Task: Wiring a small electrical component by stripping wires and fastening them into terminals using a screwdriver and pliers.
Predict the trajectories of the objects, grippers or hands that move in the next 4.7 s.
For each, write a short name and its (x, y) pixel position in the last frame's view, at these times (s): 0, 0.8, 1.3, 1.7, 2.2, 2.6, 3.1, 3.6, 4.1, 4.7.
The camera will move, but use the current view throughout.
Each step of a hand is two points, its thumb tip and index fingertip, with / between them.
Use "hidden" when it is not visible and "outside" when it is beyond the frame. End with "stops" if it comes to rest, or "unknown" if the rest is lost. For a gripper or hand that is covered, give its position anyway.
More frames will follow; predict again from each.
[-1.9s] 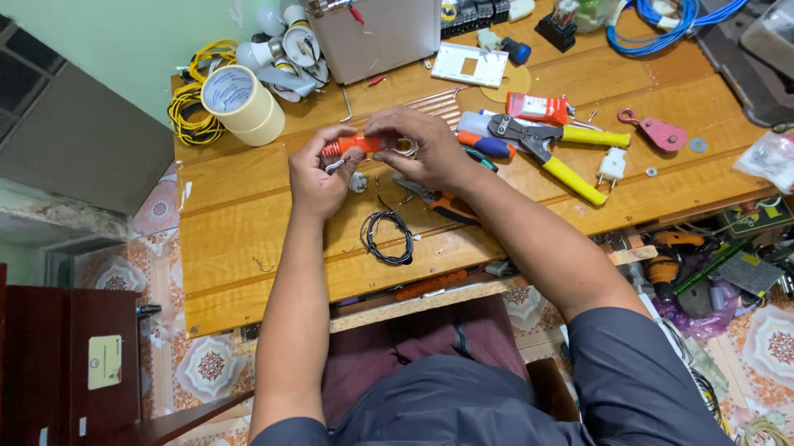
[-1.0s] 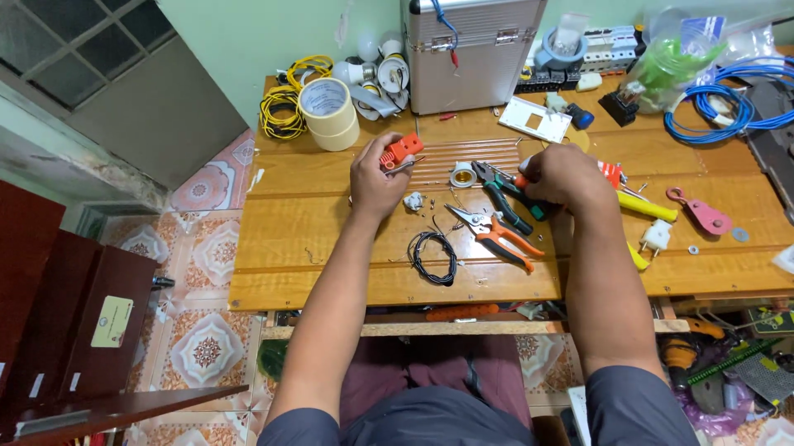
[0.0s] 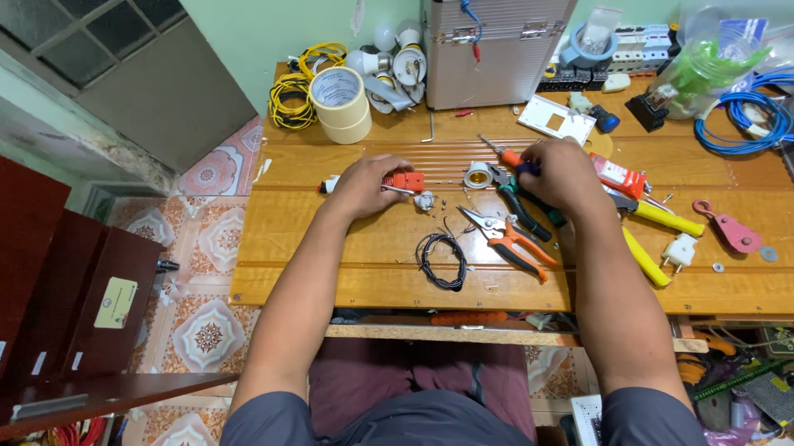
orange and blue screwdriver: (515, 160) (465, 171) (455, 181) (435, 176) (434, 153) (428, 158) stops
right hand: (525, 178)/(527, 160) (475, 168)/(475, 164) (462, 189)/(459, 179) (433, 179)/(434, 164) (420, 156)/(420, 139) (423, 161)/(414, 136) (418, 153)/(416, 137) (420, 162)/(414, 133) (417, 160)/(418, 143) (417, 164)/(416, 141)

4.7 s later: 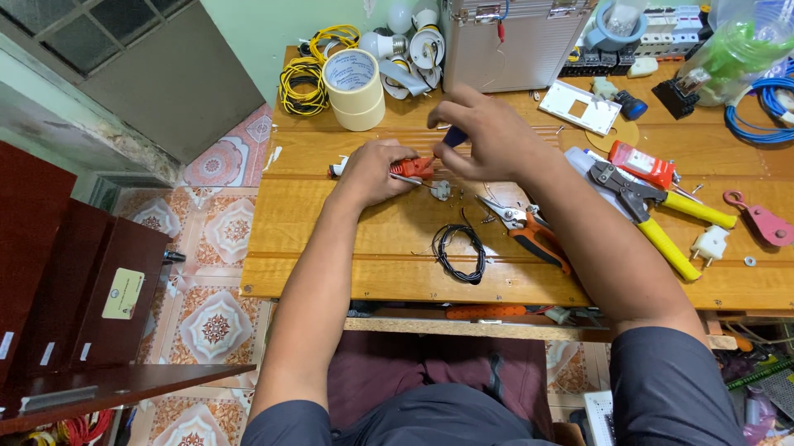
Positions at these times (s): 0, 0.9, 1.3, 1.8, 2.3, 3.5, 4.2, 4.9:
orange plastic socket connector: (413, 167) (412, 167) (402, 148) (407, 161) (401, 146) (398, 142) (408, 156) (407, 156)
orange and blue screwdriver: (450, 139) (453, 141) (453, 128) (444, 143) (443, 134) (435, 134) (448, 132) (431, 149)
left hand: (416, 185)/(419, 160) (411, 180)/(421, 155) (409, 161)/(410, 135) (421, 190)/(417, 152) (413, 159)/(414, 128) (409, 152)/(406, 126) (417, 167)/(416, 144) (417, 169)/(419, 142)
right hand: (437, 149)/(438, 125) (438, 139)/(435, 126) (437, 126)/(441, 116) (439, 148)/(438, 140) (439, 141)/(441, 134) (435, 141)/(425, 127) (441, 129)/(438, 116) (429, 152)/(431, 143)

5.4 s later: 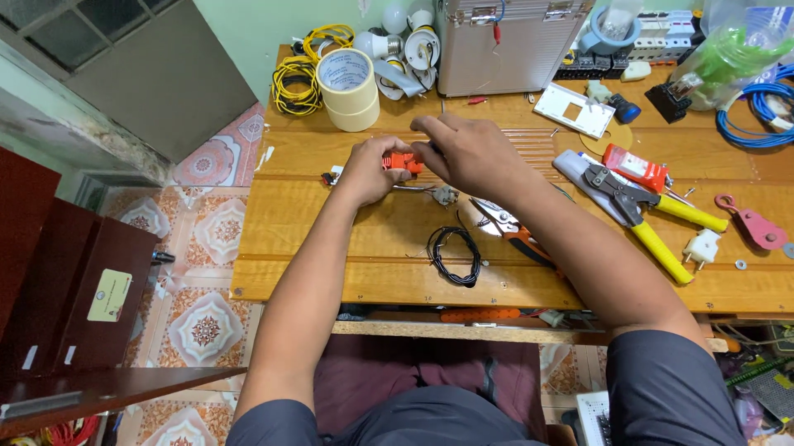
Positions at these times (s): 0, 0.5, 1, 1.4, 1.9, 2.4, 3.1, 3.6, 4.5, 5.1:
right hand: (417, 148)/(418, 129) (420, 164)/(421, 148) (413, 161)/(420, 145) (423, 165)/(427, 146) (410, 168)/(430, 145) (413, 169)/(416, 155) (422, 161)/(437, 164) (427, 156)/(432, 167) (412, 165)/(420, 179) (404, 165)/(420, 171)

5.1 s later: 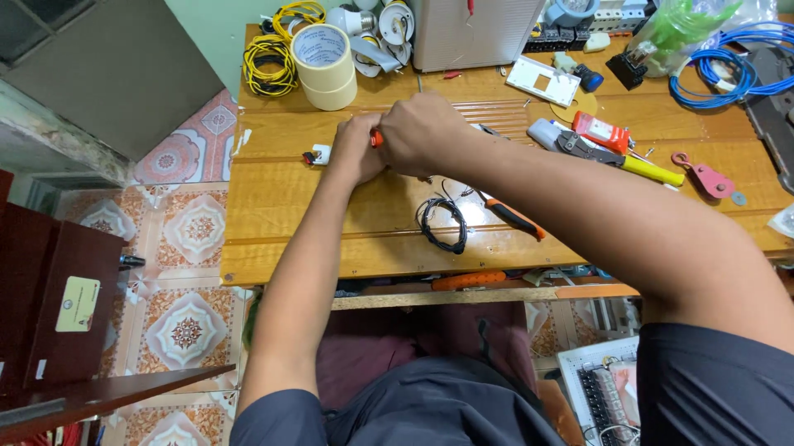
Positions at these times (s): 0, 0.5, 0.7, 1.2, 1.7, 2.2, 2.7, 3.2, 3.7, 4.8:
orange plastic socket connector: (376, 139) (388, 138) (390, 138) (390, 138) (383, 138) (388, 142) (386, 140) (392, 137) (404, 132) (408, 135)
left hand: (385, 146)/(396, 134) (395, 149)/(396, 132) (397, 151)/(395, 131) (396, 149)/(397, 133) (392, 150)/(396, 136) (389, 152)/(391, 133) (393, 151)/(395, 133) (404, 153)/(400, 132) (406, 145)/(409, 120) (423, 146)/(420, 120)
right hand: (391, 139)/(407, 145) (414, 140)/(419, 141) (418, 148)/(426, 156) (410, 136)/(420, 150) (415, 142)/(423, 148) (405, 140)/(404, 131) (410, 166)/(407, 143) (403, 143)/(398, 129) (425, 134)/(423, 133) (448, 143)/(437, 138)

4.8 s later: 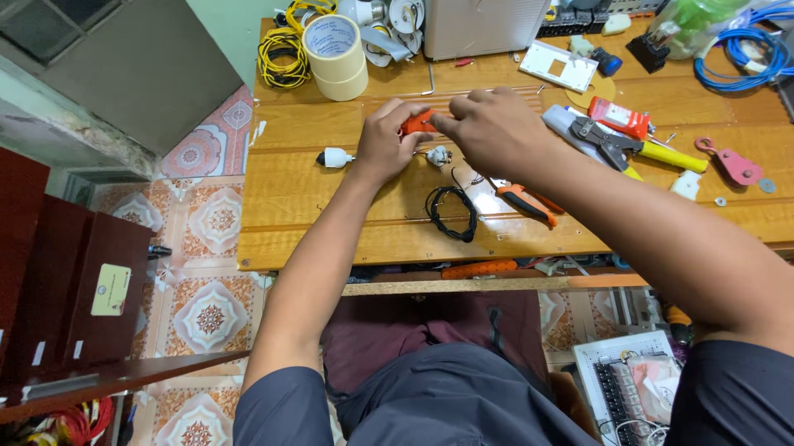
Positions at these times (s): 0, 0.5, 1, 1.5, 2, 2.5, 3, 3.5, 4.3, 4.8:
orange plastic socket connector: (419, 123) (425, 126) (420, 124) (415, 130) (405, 134) stops
orange and blue screwdriver: hidden hidden (634, 100) (703, 136) (752, 156) stops
wooden drawer: (471, 285) (471, 285) (471, 285) (471, 285) (471, 285) (497, 314) (521, 376) (512, 377) stops
blue and black screwdriver handle: hidden hidden hidden hidden hidden hidden hidden hidden (398, 295) (409, 350)
long metal screwdriver shaft: hidden hidden hidden hidden hidden hidden hidden hidden (444, 281) (499, 264)
left hand: (434, 134)/(431, 108) (439, 135)/(438, 110) (434, 133)/(426, 110) (422, 109)/(420, 96) (418, 311)/(414, 282) (420, 323)/(407, 307) (426, 354)/(412, 360) (398, 306)/(395, 289) (392, 309)/(395, 286) (411, 359)/(408, 338)
right hand: (458, 128)/(447, 124) (467, 135)/(462, 132) (631, 109)/(620, 78) (682, 129)/(696, 117) (598, 312)/(592, 276) (589, 322)/(595, 325) (582, 369)/(616, 370) (498, 320)/(484, 295) (460, 294)/(451, 276) (443, 333)/(439, 326)

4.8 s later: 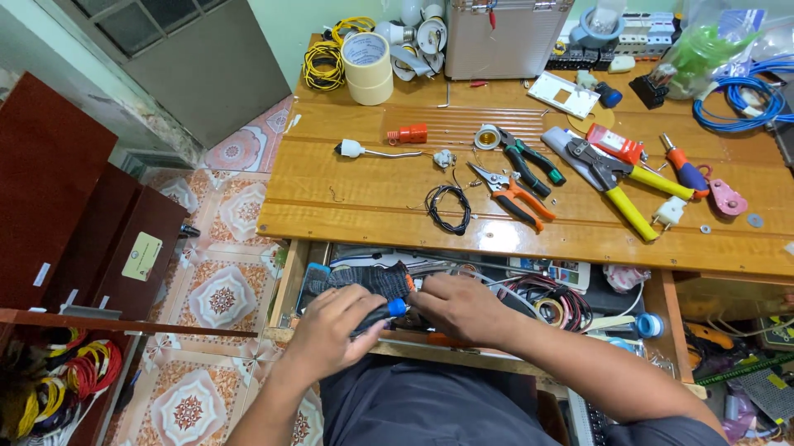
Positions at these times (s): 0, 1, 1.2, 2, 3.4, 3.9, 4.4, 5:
orange plastic socket connector: (408, 134) (408, 134) (408, 134) (408, 134) (408, 134) (410, 130) (411, 109) (407, 110)
blue and black screwdriver handle: (382, 313) (396, 260) (448, 219) (451, 224) (478, 226) (562, 184) (552, 186) (523, 201)
long metal screwdriver shaft: (473, 249) (626, 196) (611, 188) (566, 195) (471, 162) (555, 64) (522, 76) (457, 141)
left hand: (383, 322)/(383, 303) (409, 262)/(422, 245) (460, 223)/(470, 209) (466, 225)/(471, 210) (486, 220)/(480, 196) (411, 135)/(404, 112) (408, 119)/(403, 105) (408, 116)/(403, 104)
right hand: (417, 308)/(415, 302) (669, 176)/(637, 183) (684, 170)/(662, 170) (618, 179)/(597, 184) (463, 253)/(476, 204) (543, 192)/(541, 178) (536, 193)/(536, 181) (517, 202)/(518, 185)

